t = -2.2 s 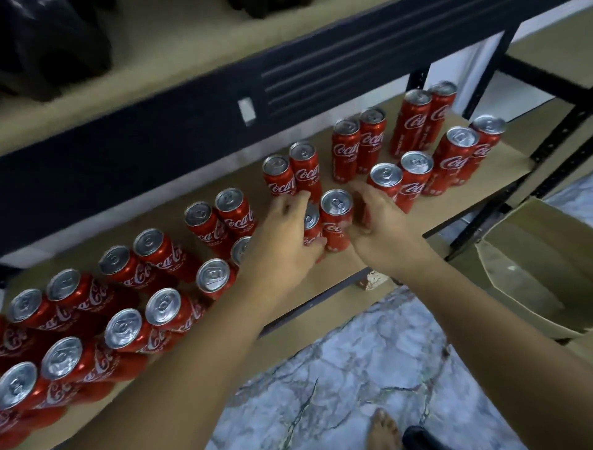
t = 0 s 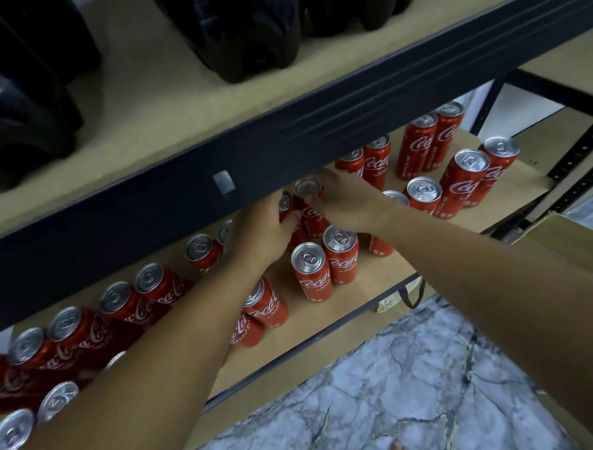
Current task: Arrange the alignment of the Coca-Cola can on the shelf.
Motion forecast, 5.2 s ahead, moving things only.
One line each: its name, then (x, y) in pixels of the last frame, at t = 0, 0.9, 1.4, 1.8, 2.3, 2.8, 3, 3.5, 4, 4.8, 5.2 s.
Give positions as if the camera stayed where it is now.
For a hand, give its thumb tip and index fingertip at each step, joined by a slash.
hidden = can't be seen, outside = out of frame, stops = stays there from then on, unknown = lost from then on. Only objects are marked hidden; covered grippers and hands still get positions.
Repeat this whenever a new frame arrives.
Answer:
red Coca-Cola can: (386, 227) (386, 227) (386, 227) (386, 227) (386, 227) (386, 227) (386, 227) (386, 227) (384, 221) (374, 231) (376, 231)
red Coca-Cola can: (421, 199) (421, 199) (421, 199) (421, 199) (421, 199) (421, 199) (421, 199) (421, 199) (412, 207) (404, 215) (407, 215)
left hand: (299, 211)/(289, 184) outside/(325, 350) outside/(362, 384) (509, 422)/(445, 279) (514, 226)/(459, 180) (549, 251)/(474, 218) (525, 233)/(468, 212) (439, 244)/(395, 230) (406, 240)/(367, 224) (396, 248)/(365, 234) (404, 248)/(367, 237)
right hand: (307, 194)/(301, 167) outside/(457, 357) outside outside outside/(573, 178) outside/(559, 170) outside/(537, 159) (470, 238)/(446, 212) (416, 240)/(412, 214) (410, 244)/(408, 222) (417, 243)/(411, 216)

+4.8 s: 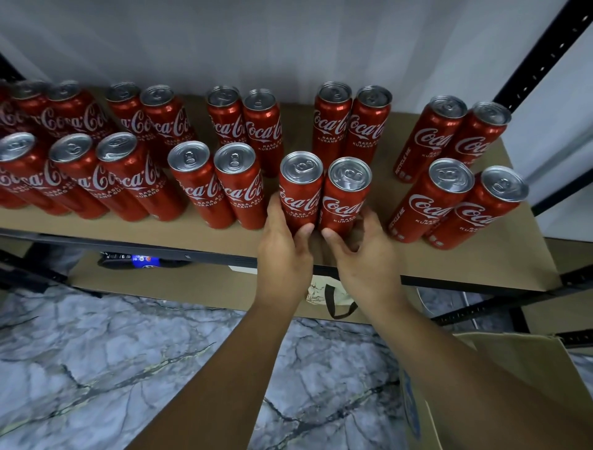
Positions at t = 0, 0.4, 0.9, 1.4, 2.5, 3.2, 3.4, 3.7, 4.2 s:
red Coca-Cola can: (300, 192) (299, 193) (308, 181) stops
red Coca-Cola can: (331, 122) (331, 122) (331, 122) (333, 127) (319, 132) (328, 117) stops
red Coca-Cola can: (367, 125) (367, 125) (367, 125) (365, 130) (350, 128) (369, 116) stops
red Coca-Cola can: (429, 201) (429, 201) (429, 201) (429, 201) (429, 201) (431, 202) (427, 203) (422, 206) (412, 204)
red Coca-Cola can: (474, 209) (474, 209) (474, 209) (474, 209) (474, 209) (482, 209) (483, 209) (479, 208) (460, 206)
left hand: (308, 223)/(284, 186) (312, 227)/(283, 189) (326, 145)/(323, 108) (340, 118)/(341, 73) (329, 116)/(332, 81) (474, 186)/(488, 128) (470, 206)/(480, 147) (458, 203)/(459, 176) (442, 201)/(444, 169)
right hand: (324, 228)/(347, 211) (328, 231)/(351, 204) (373, 146)/(377, 110) (354, 113)/(369, 85) (351, 103)/(371, 67) (520, 202)/(502, 161) (499, 211)/(498, 167) (492, 205)/(483, 173) (465, 204)/(462, 167)

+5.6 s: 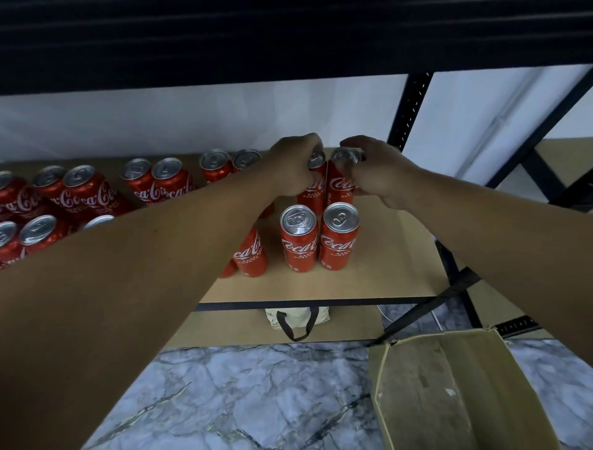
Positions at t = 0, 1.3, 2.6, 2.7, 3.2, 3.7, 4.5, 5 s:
red Coca-Cola can: (100, 225) (100, 225) (100, 225) (100, 225) (120, 248) (125, 246) stops
left hand: (318, 176)/(320, 149) (224, 285)/(218, 245) (168, 297)/(158, 284) (141, 296)/(128, 287) (132, 277)/(127, 260) (84, 340)/(77, 308) outside outside
right hand: (335, 163)/(340, 145) (273, 277)/(270, 234) (214, 303)/(226, 286) (187, 304)/(200, 285) (152, 295)/(176, 268) (111, 343)/(135, 299) outside outside

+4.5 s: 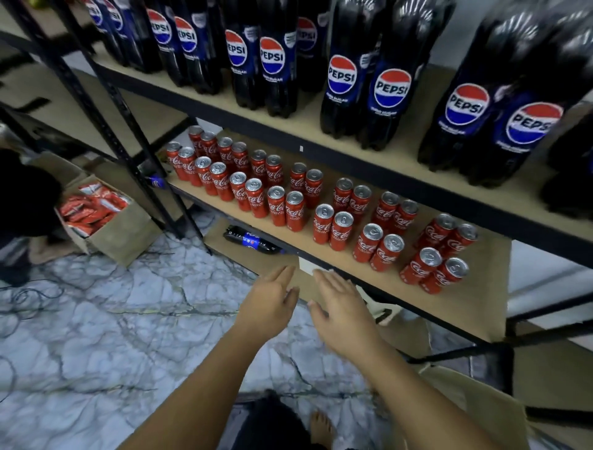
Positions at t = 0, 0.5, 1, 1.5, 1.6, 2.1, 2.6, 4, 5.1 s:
left hand: (296, 286)/(291, 262) (279, 283)/(275, 255) (244, 224)/(247, 205) (241, 215)/(251, 201) (250, 218)/(256, 201) (275, 221)/(277, 204) (277, 215)/(280, 203) (215, 213)/(219, 201) (200, 190)/(203, 177)
right hand: (311, 298)/(316, 267) (309, 292)/(315, 261) (272, 239)/(285, 223) (255, 226)/(272, 218) (263, 227)/(279, 222) (283, 222)/(298, 215) (287, 222)/(304, 216) (226, 220)/(238, 213) (204, 197)/(219, 190)

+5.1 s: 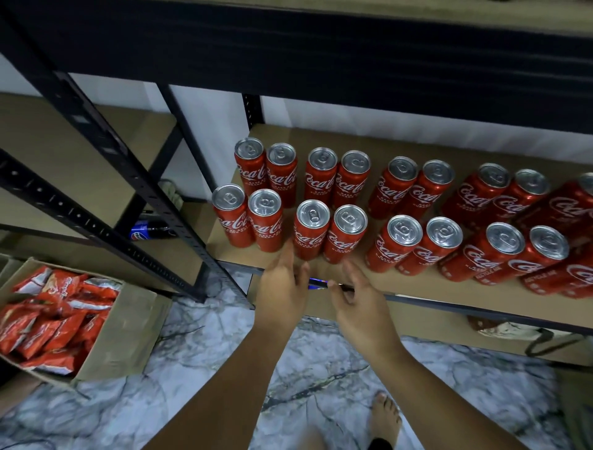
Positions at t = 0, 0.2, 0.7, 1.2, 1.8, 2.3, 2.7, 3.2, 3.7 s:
left hand: (304, 263)/(297, 235) (275, 271)/(271, 253) (240, 250)/(230, 226) (272, 290)/(263, 255) (442, 341)/(431, 282) (584, 387)/(562, 311) (518, 327)/(498, 263) (419, 261)/(407, 210) (411, 244)/(399, 212)
right hand: (331, 279)/(341, 253) (302, 287)/(306, 261) (257, 271)/(264, 240) (309, 300)/(317, 257) (530, 364)/(516, 302) outside outside/(587, 301) (453, 254)/(467, 213) (443, 249)/(449, 213)

